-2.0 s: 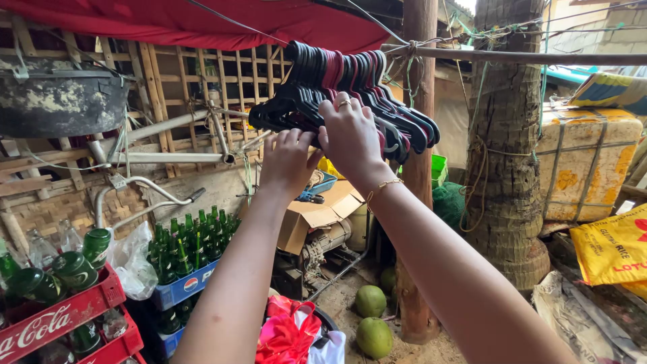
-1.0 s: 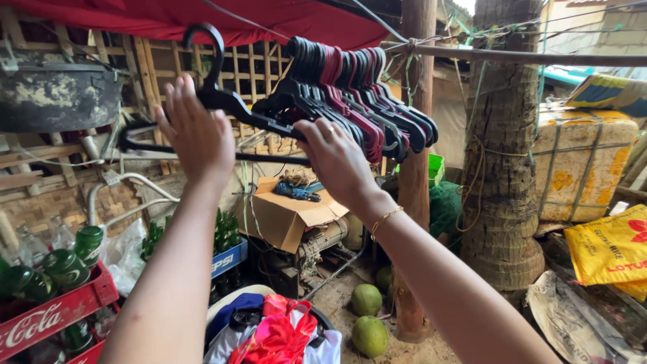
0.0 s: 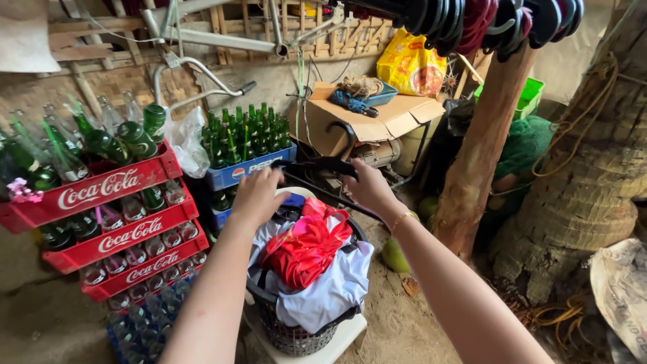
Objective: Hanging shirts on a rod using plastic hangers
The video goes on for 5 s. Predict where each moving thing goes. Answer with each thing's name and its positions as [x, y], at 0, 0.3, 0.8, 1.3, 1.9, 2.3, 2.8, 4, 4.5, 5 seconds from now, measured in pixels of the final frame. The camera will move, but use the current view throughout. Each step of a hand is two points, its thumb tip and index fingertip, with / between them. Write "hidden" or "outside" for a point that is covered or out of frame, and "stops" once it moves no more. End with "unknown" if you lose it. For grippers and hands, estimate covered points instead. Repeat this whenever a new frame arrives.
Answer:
black plastic hanger: [330, 170] [348, 189] [328, 205] [336, 215] [340, 215] [334, 202] [363, 171] [327, 189] [327, 196] [309, 175]
red Titans jersey: [306, 245] [306, 245] [307, 236] [295, 270] [315, 260] [314, 250] [303, 224] [301, 224] [287, 221] [290, 215]
left hand: [288, 196]/[280, 183] [303, 243]/[293, 221] [302, 205]/[307, 209] [279, 250]/[275, 247] [327, 234]/[324, 229] [337, 215]/[334, 214] [311, 193]/[318, 173] [282, 192]/[295, 179] [312, 200]/[309, 197] [289, 170]/[293, 165]
right hand: [345, 178]/[347, 170] [352, 201]/[358, 196] [327, 222]/[330, 213] [339, 228]/[339, 223] [343, 225]/[343, 222] [336, 215]/[336, 197] [359, 182]/[360, 178] [334, 189]/[337, 190] [335, 189]/[328, 182] [355, 226]/[357, 222]

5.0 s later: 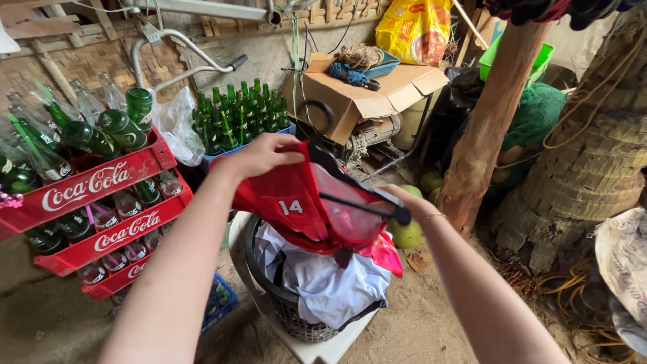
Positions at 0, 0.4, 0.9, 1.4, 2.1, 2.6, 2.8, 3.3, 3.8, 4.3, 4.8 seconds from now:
black plastic hanger: [323, 162] [306, 152] [306, 151] [286, 154] [314, 152] [324, 144] [350, 138] [348, 131] [335, 130] [335, 128] [333, 112]
red Titans jersey: [308, 207] [304, 205] [298, 203] [290, 209] [303, 201] [307, 201] [312, 194] [319, 194] [317, 197] [318, 195] [313, 184]
left hand: [306, 160]/[309, 154] [288, 152]/[288, 148] [291, 154]/[290, 148] [268, 158]/[267, 152] [293, 153]/[291, 146] [297, 142]/[281, 137] [283, 139]/[264, 134] [290, 117]/[280, 124] [300, 133]/[288, 134] [297, 132]/[287, 130] [294, 120]/[282, 117]
right hand: [372, 211]/[373, 207] [400, 185]/[399, 178] [368, 201]/[365, 198] [356, 211]/[356, 213] [337, 165]/[338, 157] [350, 161]/[355, 154] [380, 156]/[380, 149] [379, 149]/[379, 145] [374, 152]/[374, 138] [395, 155]/[391, 145] [376, 116]/[380, 105]

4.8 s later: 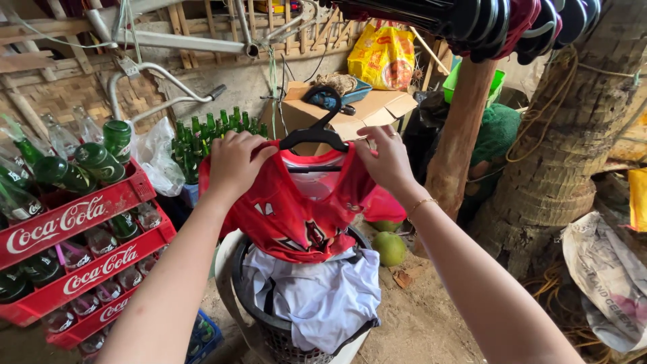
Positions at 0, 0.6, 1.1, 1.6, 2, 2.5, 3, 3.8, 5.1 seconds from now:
black plastic hanger: [314, 140] [321, 139] [341, 138] [425, 142] [512, 146] [619, 161] outside outside outside
red Titans jersey: [298, 210] [309, 217] [310, 212] [371, 222] [451, 240] [545, 283] [627, 284] outside outside
left hand: [276, 148]/[265, 146] [289, 159]/[292, 142] [309, 148]/[311, 127] [383, 148]/[393, 128] [459, 157]/[474, 135] [553, 168]/[575, 145] outside outside outside
right hand: [356, 142]/[358, 132] [339, 146]/[348, 130] [369, 158]/[375, 137] [449, 170]/[465, 147] [539, 178]/[564, 151] outside outside outside outside

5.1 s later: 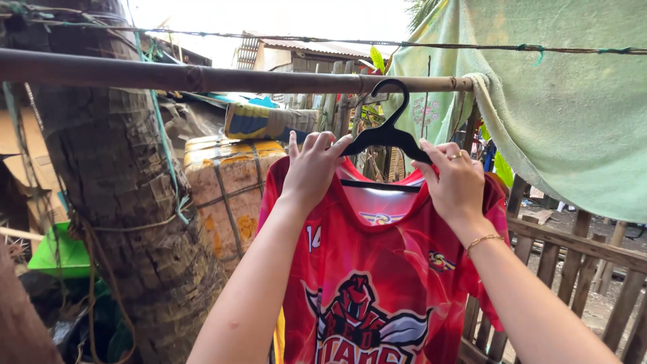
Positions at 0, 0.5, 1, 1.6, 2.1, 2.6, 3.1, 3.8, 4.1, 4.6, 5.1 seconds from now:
black plastic hanger: [385, 139] [402, 112] [406, 107] [404, 117] stops
red Titans jersey: [374, 271] [391, 231] [400, 220] [399, 226] [396, 220] [396, 220] [394, 222] [393, 226] [389, 228] [396, 228] [400, 223]
left hand: [344, 161]/[348, 138] [359, 134]/[365, 116] [363, 126]/[367, 111] [348, 123]/[345, 135] [356, 131]/[354, 136] [354, 122]/[353, 128] [346, 124]/[345, 125] [317, 139]/[317, 140] [310, 143]/[308, 144] [311, 143]/[308, 144] [367, 129]/[361, 127]
right hand: [413, 166]/[423, 144] [429, 136]/[435, 118] [430, 125]/[432, 108] [440, 131]/[444, 125] [450, 126]/[448, 127] [445, 130]/[446, 128] [457, 120]/[457, 121] [486, 154]/[495, 143] [492, 154]/[493, 151] [505, 140]/[503, 138] [446, 134]/[456, 128]

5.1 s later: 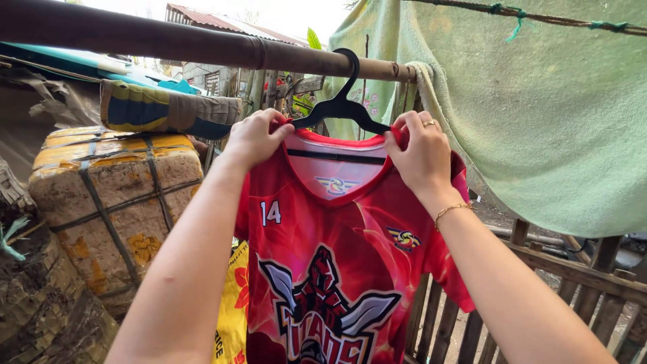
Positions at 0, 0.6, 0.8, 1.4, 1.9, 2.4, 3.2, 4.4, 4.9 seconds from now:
red Titans jersey: [334, 248] [326, 245] [327, 246] [338, 242] [334, 244] [328, 246] [324, 247] [345, 255] [330, 250]
left hand: [291, 126]/[285, 122] [276, 115]/[269, 115] [248, 135]/[241, 136] [218, 155]/[212, 153] [167, 189]/[173, 188] [137, 161]/[131, 168] [137, 165]/[128, 168] [370, 170]/[364, 155] [287, 225]/[275, 225]
right hand: [387, 136]/[400, 128] [394, 140]/[398, 133] [363, 139]/[364, 131] [256, 125]/[263, 124] [264, 130]/[268, 128] [270, 131]/[271, 127] [302, 160]/[309, 162] [475, 188]/[480, 182] [400, 231]/[407, 240]

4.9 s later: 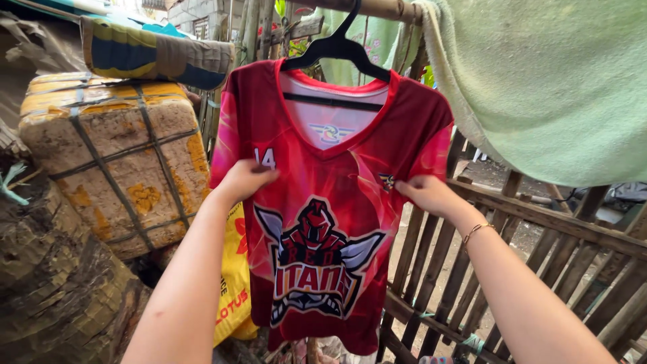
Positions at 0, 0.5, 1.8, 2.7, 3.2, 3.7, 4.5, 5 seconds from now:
red Titans jersey: [326, 202] [334, 202] [327, 202] [337, 202] [343, 209] stops
left hand: [283, 177]/[271, 177] [255, 178]/[260, 201] [233, 200]/[225, 192] [237, 197]/[232, 206] [273, 209]/[263, 185] [254, 224]/[236, 189] outside unknown
right hand: [396, 184]/[402, 193] [419, 182]/[420, 192] [410, 215]/[419, 215] [424, 195]/[414, 205] [397, 194]/[415, 163] [381, 209]/[400, 169] [261, 272]/[273, 200] outside

